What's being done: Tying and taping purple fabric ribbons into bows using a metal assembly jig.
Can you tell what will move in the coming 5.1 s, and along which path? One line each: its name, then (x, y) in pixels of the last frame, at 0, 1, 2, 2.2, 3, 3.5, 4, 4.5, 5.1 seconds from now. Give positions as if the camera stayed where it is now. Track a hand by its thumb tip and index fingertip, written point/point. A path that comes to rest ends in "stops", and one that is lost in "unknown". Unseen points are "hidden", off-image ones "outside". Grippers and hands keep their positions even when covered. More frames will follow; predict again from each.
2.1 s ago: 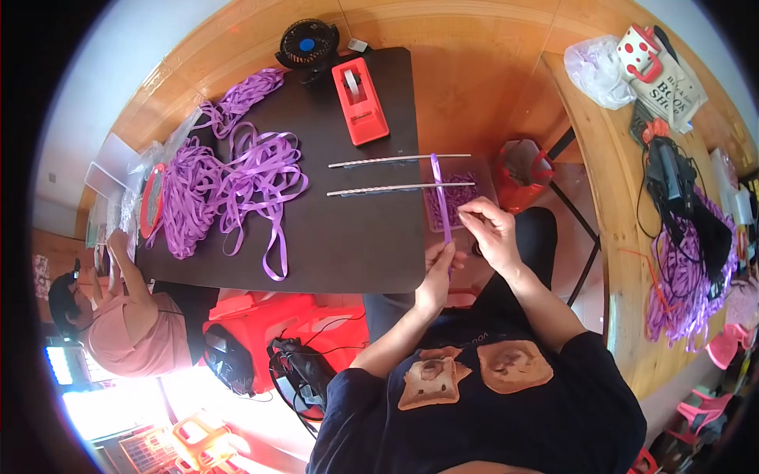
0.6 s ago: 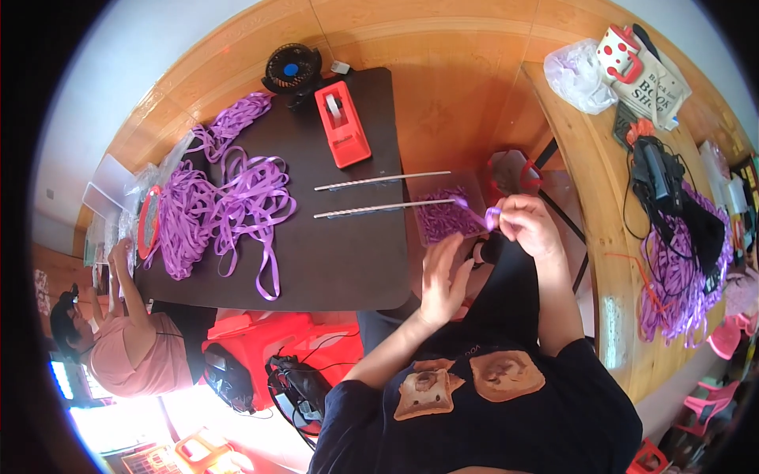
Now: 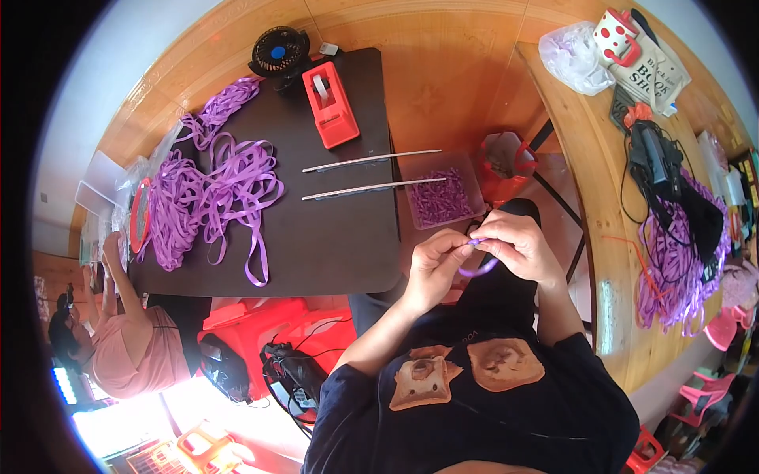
purple fabric ribbon: (478, 249) (464, 254) (470, 243) (474, 240) (430, 159) (417, 169) (424, 190) (417, 203) (420, 208)
left hand: (468, 248)/(473, 246) (453, 264)/(457, 247) (463, 261)/(471, 257) (461, 252)/(470, 249) (433, 186)/(438, 177) (418, 193)/(421, 182) (432, 227)/(437, 217) (433, 267)/(436, 257) (421, 265)/(422, 255)
right hand: (482, 242)/(479, 234) (469, 250)/(474, 250) (492, 234)/(488, 227) (488, 220)/(483, 215) (448, 135)/(432, 127) (414, 156)/(405, 148) (404, 184)/(403, 186) (412, 225)/(417, 224) (423, 269)/(427, 266)

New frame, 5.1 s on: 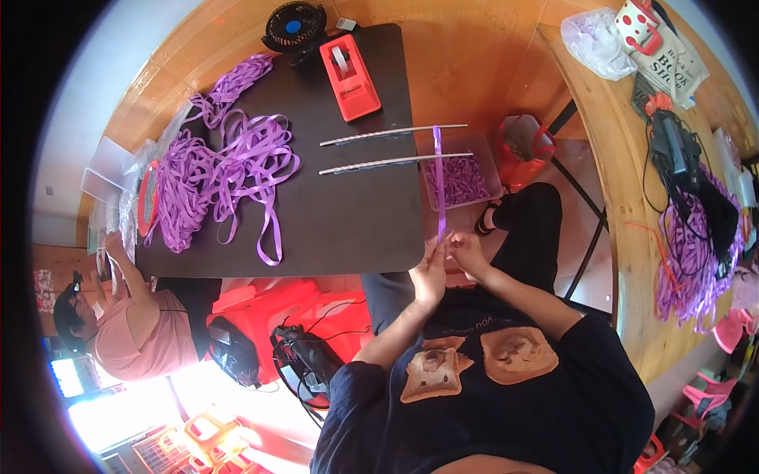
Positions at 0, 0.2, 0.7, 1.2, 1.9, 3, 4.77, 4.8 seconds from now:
purple fabric ribbon: (440, 187) (442, 187) (442, 188) (447, 204) (450, 201) (502, 195) (491, 225) (491, 219)
left hand: (440, 246)/(442, 236) (435, 242)/(434, 232) (444, 250)/(441, 244) (450, 219)/(457, 213) (440, 165)/(442, 162) (492, 204)/(497, 201) (473, 230)/(487, 238) (477, 227)/(489, 232)
right hand: (441, 251)/(446, 248) (443, 253)/(447, 249) (444, 264)/(446, 262) (457, 293)/(455, 290) (462, 287)/(455, 282) (523, 202)/(517, 180) (505, 213)/(500, 204) (506, 204)/(500, 195)

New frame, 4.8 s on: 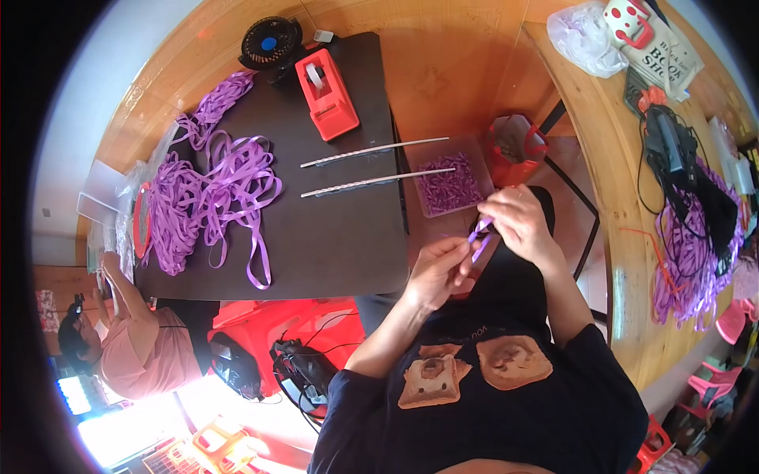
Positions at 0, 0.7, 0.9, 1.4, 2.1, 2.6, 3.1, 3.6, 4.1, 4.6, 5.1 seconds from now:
purple fabric ribbon: (479, 233) (432, 149) (437, 162) (440, 206) (436, 201) (436, 207) (437, 201) (441, 214) (448, 225) (443, 212) (443, 215)
left hand: (465, 242)/(477, 247) (433, 167)/(437, 157) (444, 186)/(451, 178) (446, 252)/(455, 250) (433, 266)/(445, 266) (441, 282)/(444, 273) (443, 267)/(436, 259) (446, 242)/(446, 242) (443, 207)/(449, 204) (445, 204)/(448, 193) (451, 223)/(441, 211)
right hand: (494, 217)/(488, 209) (424, 140)/(417, 128) (426, 180)/(420, 169) (441, 274)/(434, 270) (444, 259)/(453, 257) (440, 260)/(444, 267) (440, 265)/(438, 267) (448, 294)/(445, 292) (457, 313)/(452, 307) (454, 308)/(447, 301) (456, 310)/(447, 300)

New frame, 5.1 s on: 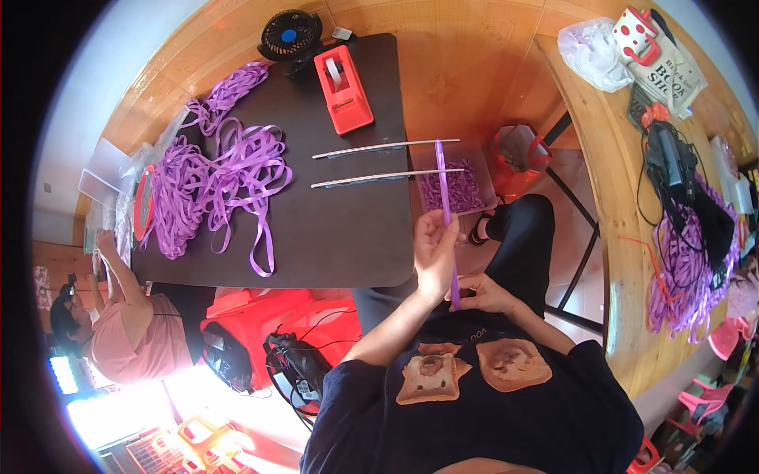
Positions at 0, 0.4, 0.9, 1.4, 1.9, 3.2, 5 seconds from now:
purple fabric ribbon: (447, 216) (450, 215) (455, 225) (499, 227) (487, 253) (482, 235) (434, 203)
left hand: (455, 223)/(445, 211) (450, 188)/(443, 183) (445, 159)/(443, 159) (486, 242)/(488, 243) (481, 249)/(483, 239) (468, 248)/(474, 247) (437, 249)/(443, 244)
right hand: (455, 310)/(446, 300) (459, 302)/(453, 293) (463, 291)/(460, 285) (508, 228)/(501, 222) (490, 240)/(494, 244) (495, 222)/(492, 212) (443, 275)/(442, 279)

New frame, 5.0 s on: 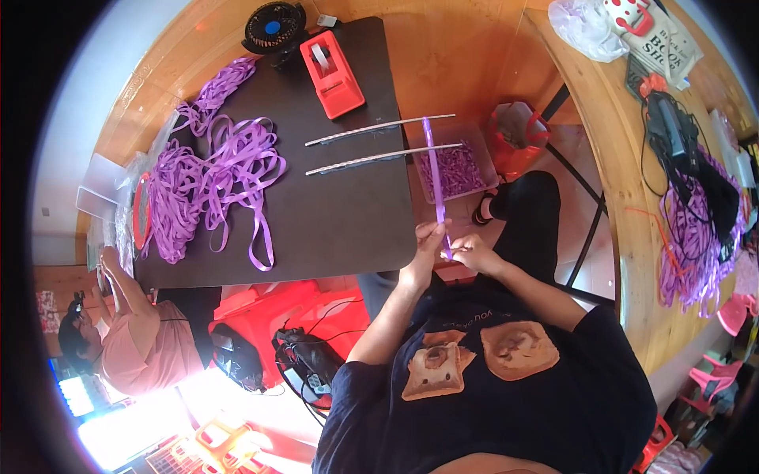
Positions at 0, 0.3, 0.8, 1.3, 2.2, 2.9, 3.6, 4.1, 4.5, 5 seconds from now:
purple fabric ribbon: (436, 184) (440, 195) (445, 199) (445, 198) (446, 188) (441, 111) (437, 128) (440, 158) stops
left hand: (442, 230)/(449, 224) (446, 242)/(439, 234) (446, 233)/(447, 225) (447, 232)/(450, 227) (450, 245)/(456, 241) (457, 216)/(465, 206) (435, 137)/(420, 121) (445, 174)/(454, 170) (448, 182)/(453, 175) (448, 181)/(453, 174)
right hand: (450, 257)/(449, 261) (447, 269)/(441, 272) (450, 282)/(444, 279) (451, 283)/(445, 282) (453, 211)/(444, 203) (427, 74)/(420, 77) (424, 132)/(423, 138) (468, 188)/(465, 187) (467, 227)/(465, 211) (464, 236)/(463, 217)

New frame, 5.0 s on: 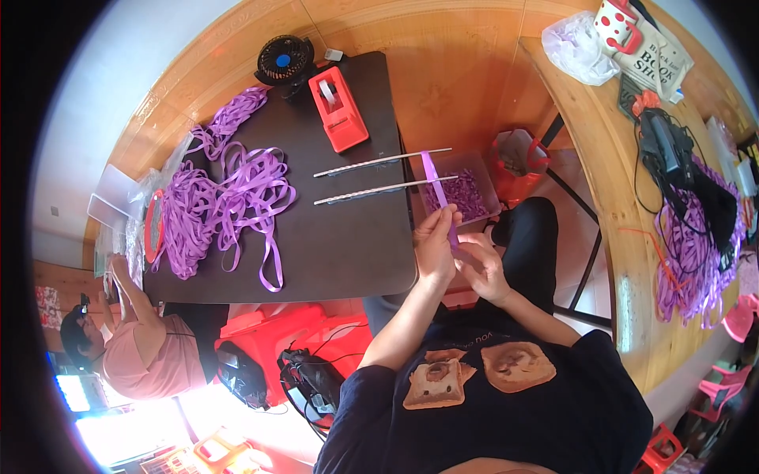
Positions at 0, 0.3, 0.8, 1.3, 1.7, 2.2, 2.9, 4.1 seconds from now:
purple fabric ribbon: (438, 192) (438, 200) (436, 198) (437, 195) (442, 202) (431, 156) (428, 151) (429, 168)
left hand: (445, 211)/(450, 204) (448, 228)/(454, 224) (446, 245)/(451, 241) (446, 250)/(452, 247) (443, 248)/(452, 241) (440, 182)/(434, 167) (431, 175)/(423, 162) (429, 178)/(430, 163)
right hand: (462, 263)/(460, 245) (464, 280)/(455, 260) (473, 270)/(462, 252) (448, 228)/(441, 223) (444, 188)/(433, 181) (420, 139)/(424, 143) (414, 133)/(426, 138) (448, 188)/(440, 175)

